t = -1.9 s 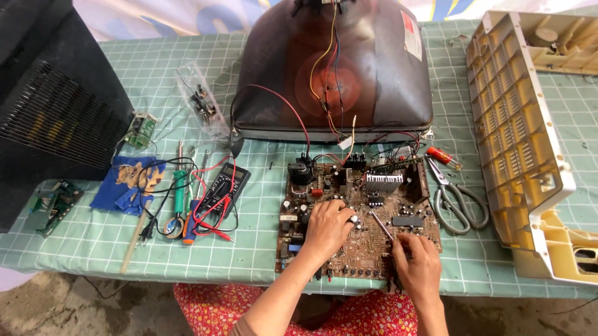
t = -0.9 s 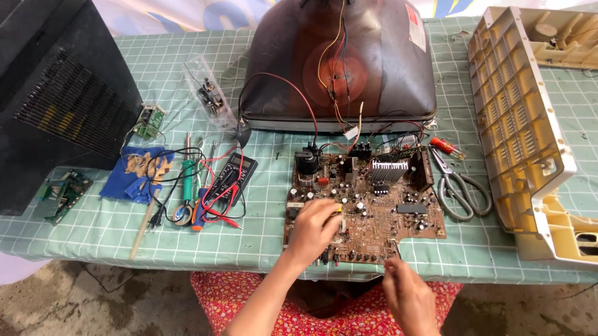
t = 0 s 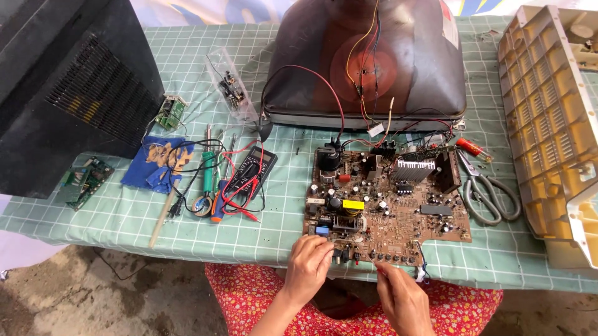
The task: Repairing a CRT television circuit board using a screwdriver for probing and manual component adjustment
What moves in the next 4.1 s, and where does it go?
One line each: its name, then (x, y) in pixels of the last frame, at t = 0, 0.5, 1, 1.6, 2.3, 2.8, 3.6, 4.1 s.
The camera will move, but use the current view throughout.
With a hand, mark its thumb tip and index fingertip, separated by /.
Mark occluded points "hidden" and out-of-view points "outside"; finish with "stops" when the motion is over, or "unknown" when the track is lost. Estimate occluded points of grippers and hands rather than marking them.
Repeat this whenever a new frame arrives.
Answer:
thin screwdriver with translucent pink handle: (376, 263) (364, 257) (375, 264) (383, 263) (399, 264) (400, 265) (387, 258) (457, 228)
left hand: (331, 252)/(331, 244) (336, 259)/(332, 246) (342, 246)/(340, 239) (348, 247)/(347, 237) (346, 245)/(349, 245) (338, 263)/(337, 275) (345, 249)/(357, 238) (321, 226)/(317, 211)
right hand: (379, 279)/(377, 263) (369, 269)/(365, 257) (382, 275)/(379, 266) (389, 273)/(387, 264) (405, 275)/(402, 266) (407, 275)/(404, 266) (393, 268)/(389, 261) (455, 246)/(462, 236)

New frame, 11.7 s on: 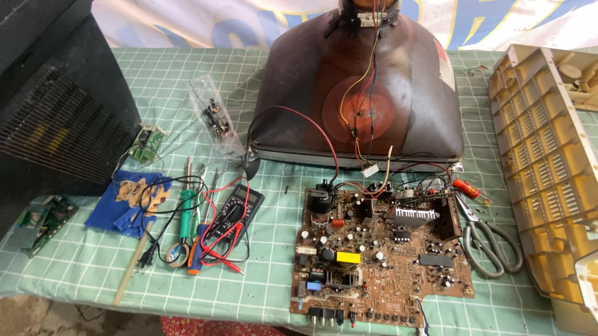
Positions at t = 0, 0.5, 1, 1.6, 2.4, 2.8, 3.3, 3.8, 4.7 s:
thin screwdriver with translucent pink handle: hidden hidden outside (395, 287) (457, 266) (457, 268) (456, 264) (455, 270) (427, 273)

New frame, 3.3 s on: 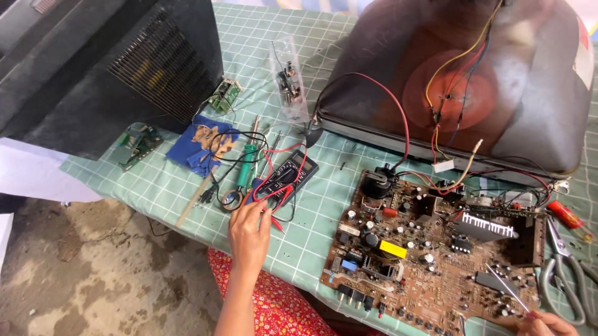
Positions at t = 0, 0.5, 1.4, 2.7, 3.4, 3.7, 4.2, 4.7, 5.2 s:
thin screwdriver with translucent pink handle: (521, 303) (521, 309) (485, 302) (485, 301) (495, 297) (498, 297) (504, 284) stops
left hand: (270, 211)/(267, 202) (330, 228)/(328, 222) (451, 311)/(449, 278) (453, 307)/(453, 284) (440, 260)/(445, 260) (428, 262)/(443, 256) (378, 229)/(391, 212) (459, 249)/(453, 256) (460, 253)/(454, 260)
right hand: (532, 313)/(527, 311) (533, 317)/(534, 314) (487, 307)/(484, 298) (491, 306)/(485, 297) (510, 310)/(501, 303) (514, 312)/(506, 305) (510, 292)/(504, 284) stops

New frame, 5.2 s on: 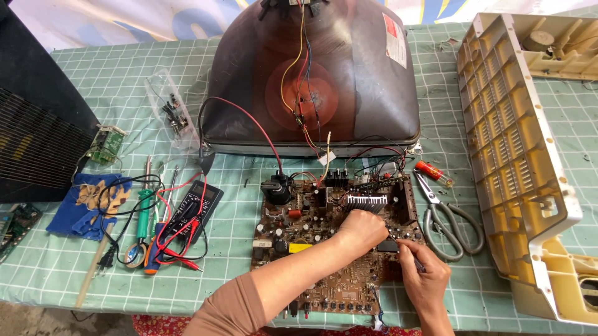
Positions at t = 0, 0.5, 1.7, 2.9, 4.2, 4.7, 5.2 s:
thin screwdriver with translucent pink handle: (396, 241) (397, 242) (387, 230) (373, 245) (378, 242) (384, 236) (385, 235)
left hand: (370, 227)/(368, 235) (370, 228)/(359, 231) (334, 236)/(348, 218) (342, 233)/(349, 220) (344, 241)/(357, 227) unknown
right hand: (404, 246)/(400, 243) (405, 247)/(400, 243) (391, 231)/(384, 228) (369, 252)/(371, 248) (385, 255)/(379, 240) (390, 248)/(386, 237) (392, 247)/(387, 236)

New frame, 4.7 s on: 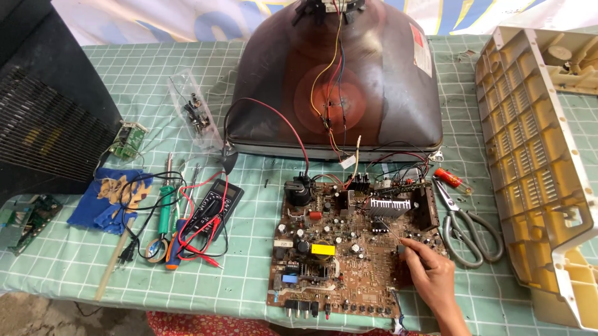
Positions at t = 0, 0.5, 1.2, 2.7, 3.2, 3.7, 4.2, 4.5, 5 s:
right hand: (407, 252)/(403, 241) (409, 251)/(404, 240) (401, 252)/(395, 241) (393, 252)/(390, 241) (400, 256)/(397, 244) (402, 251)/(398, 240) (407, 251)/(402, 242) stops

